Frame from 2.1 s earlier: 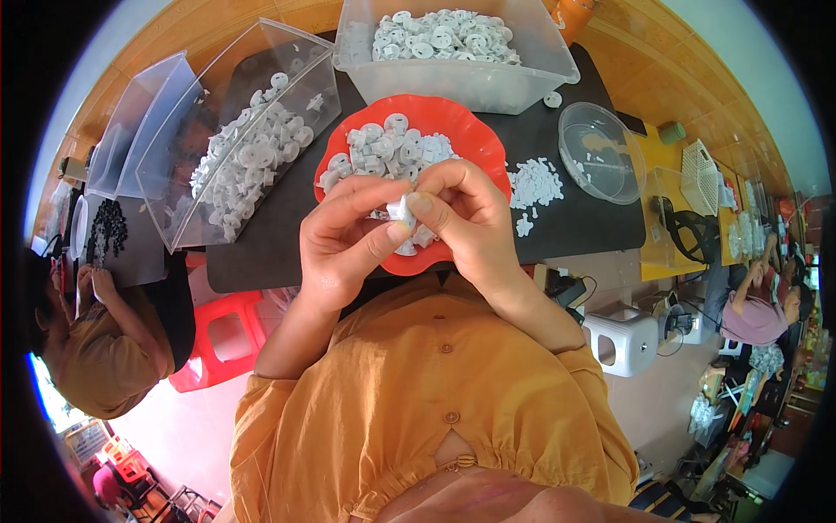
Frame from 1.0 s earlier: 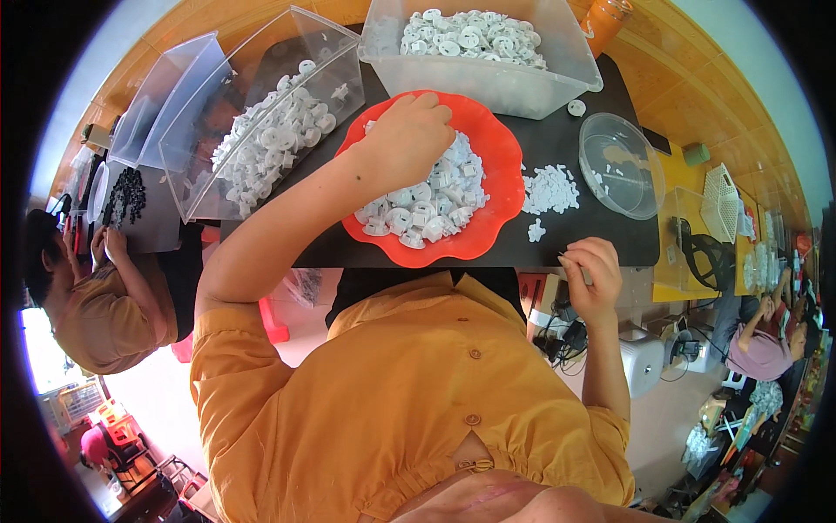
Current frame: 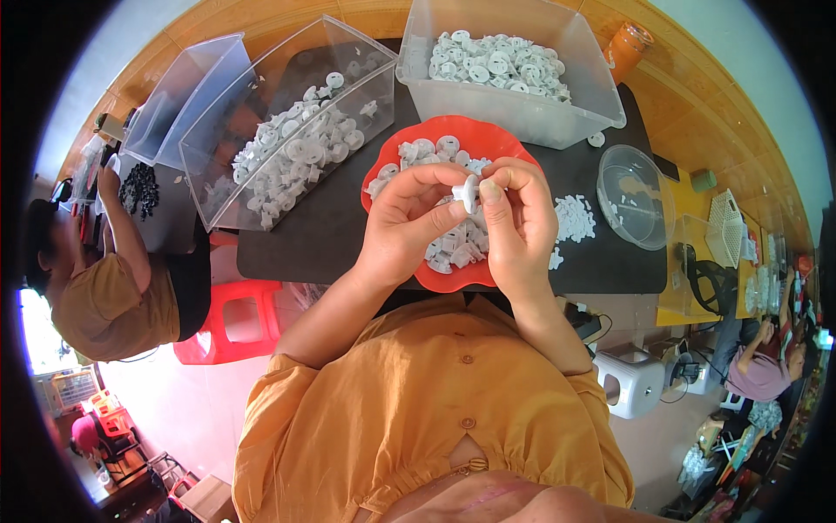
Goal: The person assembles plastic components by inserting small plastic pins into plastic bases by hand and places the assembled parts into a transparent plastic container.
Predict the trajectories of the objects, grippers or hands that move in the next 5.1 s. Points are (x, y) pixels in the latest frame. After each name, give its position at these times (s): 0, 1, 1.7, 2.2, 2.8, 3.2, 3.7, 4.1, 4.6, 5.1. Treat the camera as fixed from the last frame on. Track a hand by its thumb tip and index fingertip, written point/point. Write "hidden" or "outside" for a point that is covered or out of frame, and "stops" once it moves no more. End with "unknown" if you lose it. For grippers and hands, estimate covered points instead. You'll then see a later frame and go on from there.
white round plastic base: (468, 194) (464, 202) (268, 103) hidden hidden hidden hidden hidden hidden hidden
white round plastic base: hidden hidden hidden hidden (494, 187) (504, 219) (486, 205) (479, 193) (477, 193) (471, 199)
small white plastic pin: hidden hidden hidden hidden (566, 210) (514, 195) hidden hidden hidden hidden
left hand: (459, 209)/(460, 178) (457, 221)/(456, 193) (265, 114)/(257, 90) (455, 183)/(467, 170) (492, 180)/(492, 176) (498, 220)/(511, 193) (474, 205)/(497, 186) (486, 221)/(478, 177) (487, 224)/(473, 180) (482, 226)/(469, 183)
right hand: (484, 189)/(488, 186) (475, 202)/(478, 194) (557, 228)/(558, 223) (561, 257)/(560, 245) (568, 217)/(568, 210) (522, 193)/(520, 181) (511, 196)/(510, 188) (499, 191)/(505, 188) (495, 196)/(502, 191) (488, 196)/(495, 193)

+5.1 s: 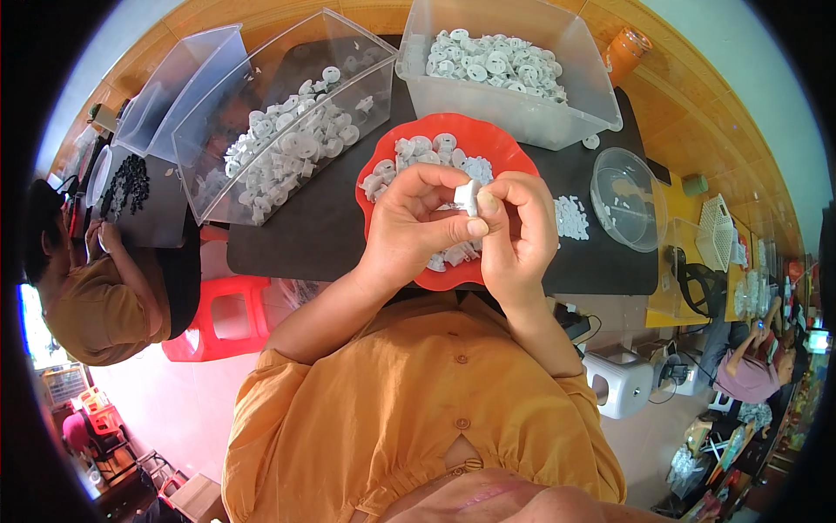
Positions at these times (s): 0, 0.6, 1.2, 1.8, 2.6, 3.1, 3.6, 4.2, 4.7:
white round plastic base: (468, 197) (443, 191) hidden hidden hidden hidden hidden hidden hidden
white round plastic base: hidden hidden hidden hidden (455, 188) (451, 191) (456, 196) (243, 116) hidden
small white plastic pin: hidden hidden (541, 285) (541, 219) (468, 187) hidden hidden hidden hidden
left hand: (478, 224)/(466, 181) (446, 221)/(434, 176) (430, 164)/(439, 148) (469, 176)/(470, 169) (437, 188)/(457, 164) (432, 198)/(445, 167) (442, 206)/(454, 174) (231, 103)/(225, 79) (454, 181)/(455, 171)
right hand: (486, 195)/(492, 192) (499, 211)/(500, 204) (545, 300)/(548, 290) (541, 228)/(544, 219) (476, 190)/(478, 181) (470, 198)/(475, 189) (470, 198)/(473, 196) (551, 268)/(559, 251) (562, 290)/(566, 283)

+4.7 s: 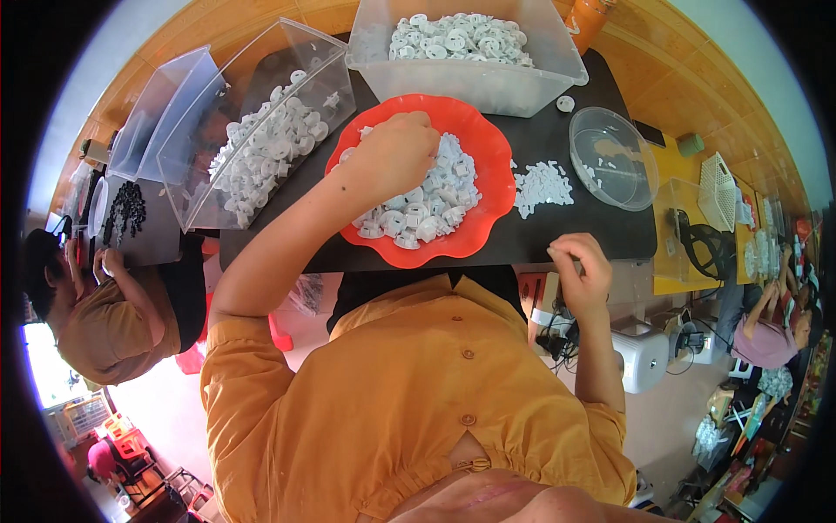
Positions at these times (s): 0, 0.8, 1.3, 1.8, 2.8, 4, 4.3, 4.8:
white round plastic base: hidden (390, 174) (373, 183) (376, 184) (328, 155) hidden hidden hidden
white round plastic base: hidden hidden hidden hidden hidden (451, 157) (446, 155) (431, 159)
small white plastic pin: (550, 248) (412, 170) hidden hidden hidden hidden hidden hidden
small white plastic pin: hidden hidden hidden hidden hidden (527, 170) (462, 162) hidden
left hand: (424, 159)/(425, 150) (383, 188)/(395, 154) (369, 202)/(378, 162) (374, 199)/(375, 167) (317, 164)/(311, 130) (449, 158)/(458, 149) (423, 153)/(449, 140) (408, 159)/(434, 143)
right hand: (549, 258)/(552, 250) (427, 175)/(418, 166) (399, 180)/(400, 159) (392, 183)/(397, 167) (498, 190)/(499, 177) (531, 177)/(528, 166) (473, 166)/(471, 156) (446, 168)/(446, 156)

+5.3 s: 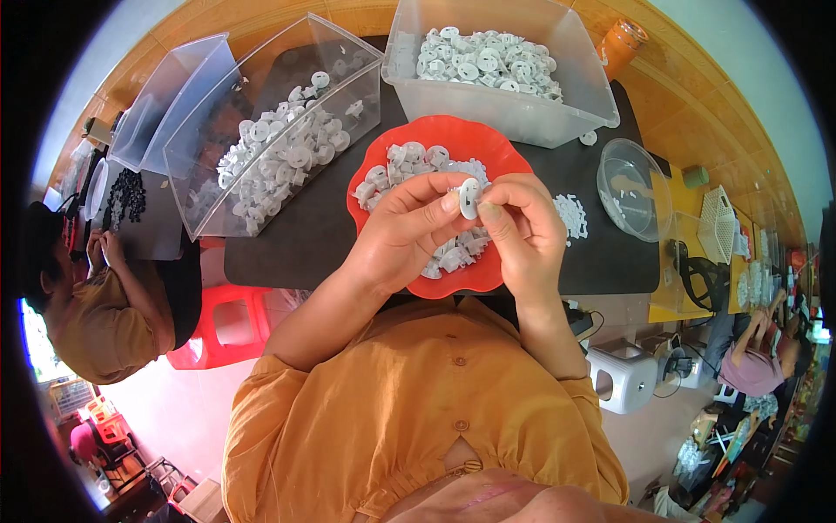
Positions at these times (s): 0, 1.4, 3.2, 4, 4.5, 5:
small white plastic pin: hidden hidden hidden (560, 259) (553, 289) (491, 200)
left hand: (447, 196)/(470, 181) (448, 190)/(459, 176) (460, 209)/(477, 192) (421, 180)/(436, 164) (476, 199)/(478, 183) (467, 198)/(485, 191)
right hand: (482, 209)/(487, 202) (562, 297)/(572, 276) (482, 214)/(484, 209) (549, 298)/(562, 269) (557, 297)/(558, 291) (501, 212)/(503, 201)

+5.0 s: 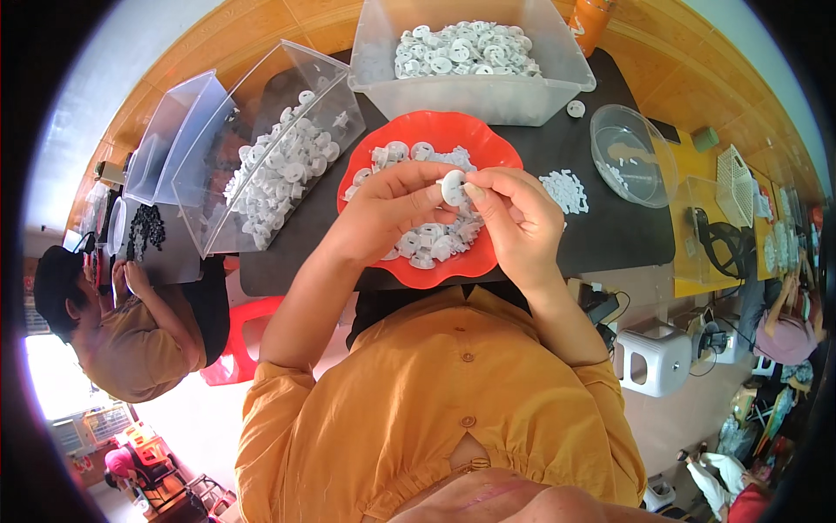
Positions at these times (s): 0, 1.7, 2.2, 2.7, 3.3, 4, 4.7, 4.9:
white round plastic base: (455, 188) (189, 167) hidden hidden hidden hidden hidden hidden
small white plastic pin: hidden hidden (549, 271) (474, 178) (480, 183) hidden hidden hidden
left hand: (438, 184)/(460, 175) (191, 170)/(181, 156) (398, 159)/(395, 153) (448, 165)/(455, 162) (415, 221)/(433, 206) (416, 192)/(434, 159) (438, 206)/(447, 167) (435, 205)/(447, 167)
right hand: (476, 193)/(475, 181) (552, 259)/(564, 232) (555, 271)/(558, 264) (483, 192)/(486, 180) (490, 186)/(493, 173) (448, 193)/(453, 184) (454, 198)/(465, 187) (457, 199)/(462, 189)

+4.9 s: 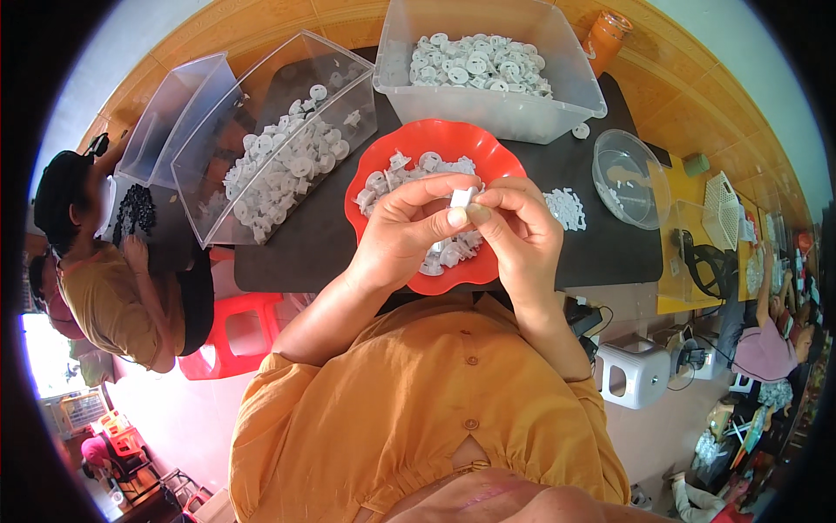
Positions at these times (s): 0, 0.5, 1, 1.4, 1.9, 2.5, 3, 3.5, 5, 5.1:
white round plastic base: (462, 200) (453, 215) (241, 139) hidden hidden hidden hidden hidden hidden hidden
white round plastic base: hidden hidden hidden hidden (450, 150) (451, 190) (454, 193) (292, 137) hidden hidden
small white plastic pin: hidden hidden hidden (552, 285) (537, 219) (459, 194) hidden hidden hidden hidden
left hand: (458, 215)/(471, 180) (447, 229)/(460, 199) (237, 139)/(227, 115) (428, 169)/(427, 165) (450, 163)/(454, 146) (435, 190)/(454, 173) (431, 191)/(461, 174) (279, 146)/(279, 120) (469, 227)/(474, 215) (468, 228)/(476, 215)
right hand: (477, 212)/(483, 202) (482, 228)/(490, 205) (546, 262)/(553, 244) (556, 296)/(560, 287) (543, 230)/(538, 218) (472, 203)/(470, 187) (470, 207)/(471, 202) (575, 208)/(577, 204) (531, 225)/(532, 213) (525, 224)/(524, 212)

